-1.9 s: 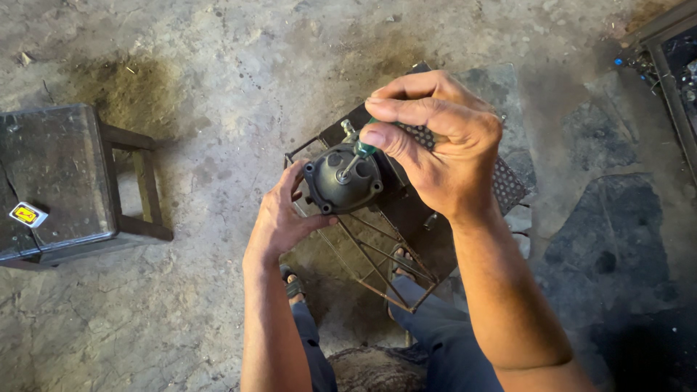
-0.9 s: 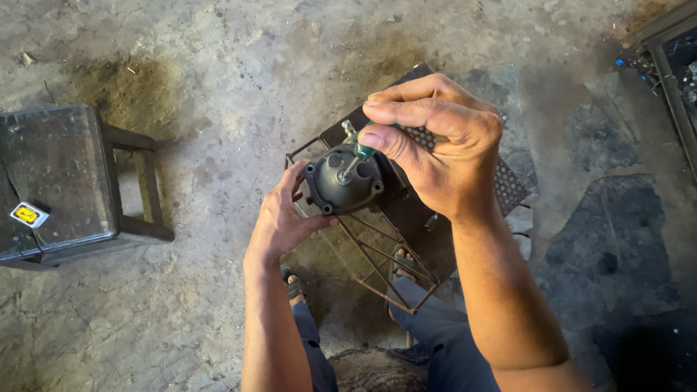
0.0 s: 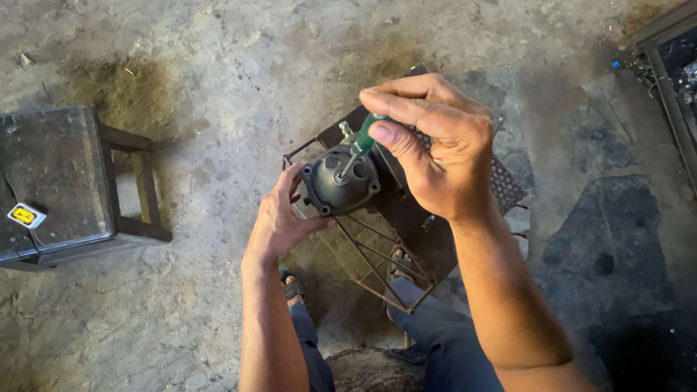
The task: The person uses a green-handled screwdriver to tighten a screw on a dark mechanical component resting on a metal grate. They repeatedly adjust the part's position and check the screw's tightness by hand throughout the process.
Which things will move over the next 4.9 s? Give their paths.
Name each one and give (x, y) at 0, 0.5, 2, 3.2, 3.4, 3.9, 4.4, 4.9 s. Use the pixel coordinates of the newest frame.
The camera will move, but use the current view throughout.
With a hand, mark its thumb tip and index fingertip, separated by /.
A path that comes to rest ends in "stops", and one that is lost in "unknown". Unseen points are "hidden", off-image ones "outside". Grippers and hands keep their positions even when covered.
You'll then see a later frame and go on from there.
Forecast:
green-handled screwdriver: (360, 149) (364, 147) (421, 147) (398, 157) stops
small dark bolt: hidden hidden hidden (433, 165) (394, 180) (366, 187) (361, 186) (360, 189)
left hand: (332, 224)/(303, 162) (332, 224)/(302, 164) (320, 228)/(288, 163) (324, 226)/(291, 160) (323, 227)/(293, 161) (320, 226)/(289, 162) stops
right hand: (373, 124)/(374, 102) (365, 141)/(371, 110) (425, 171)/(438, 170) (434, 163)/(441, 166) (407, 183)/(409, 174) (368, 193)/(374, 184) (363, 195)/(365, 184) (359, 195)/(362, 182)

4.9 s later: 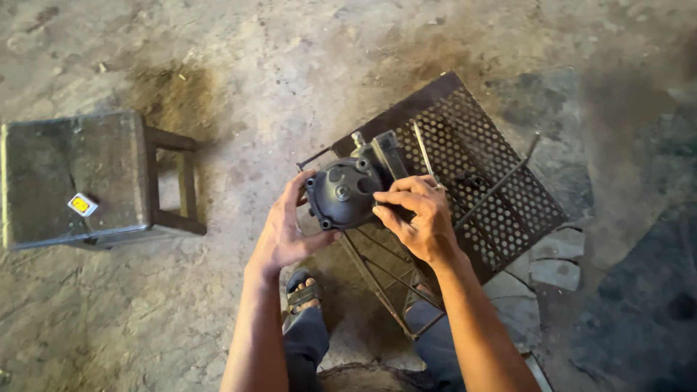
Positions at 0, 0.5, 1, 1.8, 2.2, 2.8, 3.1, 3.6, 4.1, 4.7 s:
small dark bolt: (377, 203) (368, 207) (356, 204) (363, 204) stops
left hand: (335, 236)/(311, 171) (337, 237)/(305, 167) (333, 232)/(299, 165) (280, 187)/(281, 178) (282, 187)/(281, 181) (288, 188)/(285, 182) (289, 189)/(290, 180) stops
right hand: (377, 209)/(379, 196) (367, 217)/(368, 194) (351, 207)/(362, 196) (365, 218)/(364, 193) (363, 211)/(363, 197) (362, 213)/(360, 199) (357, 209)/(370, 201) (365, 211)/(363, 196) (364, 208)/(364, 194) (361, 208)/(368, 200)

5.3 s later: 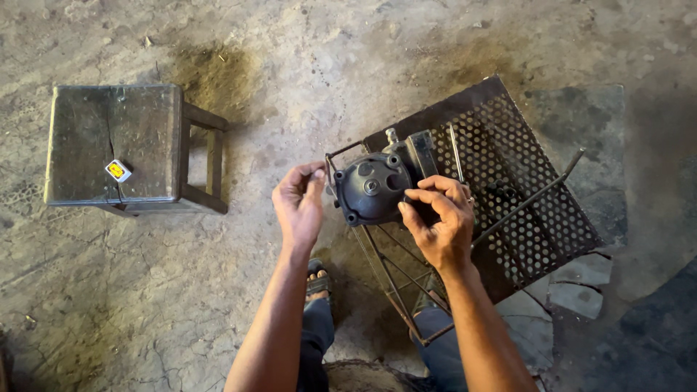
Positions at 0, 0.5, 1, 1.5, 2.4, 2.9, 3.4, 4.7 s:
left hand: (319, 172)/(322, 165) (316, 172)/(319, 168) (329, 175)/(330, 166) (337, 177)/(337, 170) stops

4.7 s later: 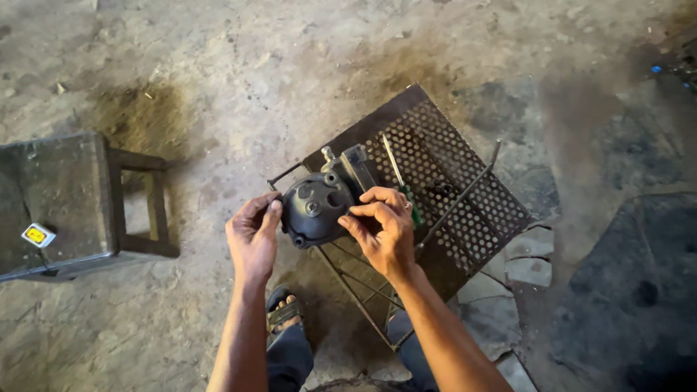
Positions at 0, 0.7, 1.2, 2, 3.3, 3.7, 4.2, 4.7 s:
small dark bolt: hidden hidden hidden (440, 193) (342, 220) (266, 195) (279, 206) (282, 201)
left hand: (276, 204)/(278, 197) (276, 205)/(279, 197) (276, 204)/(279, 196) (278, 204)/(278, 196) (332, 234)/(338, 221) (268, 202)/(259, 193) (285, 210)/(279, 195) (283, 205)/(278, 194)
right hand: (341, 219)/(353, 209) (344, 218)/(356, 210) (350, 224)/(352, 210) (435, 198)/(436, 179) (346, 227)/(344, 215) (362, 209)/(367, 191) (364, 213)/(360, 194) (362, 214)/(359, 195)

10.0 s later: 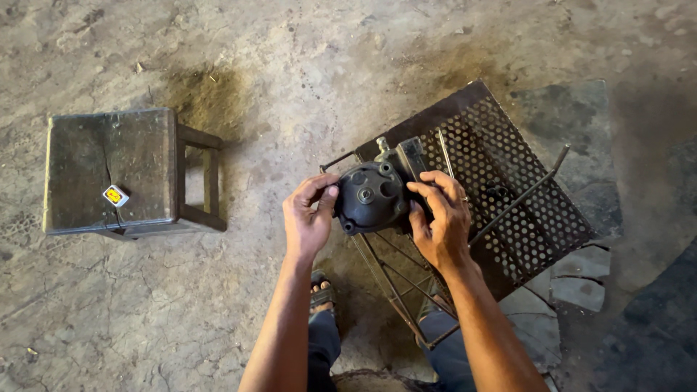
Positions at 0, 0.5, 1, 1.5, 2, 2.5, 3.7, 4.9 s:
small dark bolt: hidden hidden hidden hidden hidden hidden (494, 191) (353, 225)
right hand: (416, 208)/(413, 186) (416, 207)/(412, 187) (401, 214)/(399, 203) (397, 212)/(404, 201) (400, 214)/(403, 200) (399, 214)/(406, 201) (482, 191)/(496, 183) (356, 232)/(356, 220)

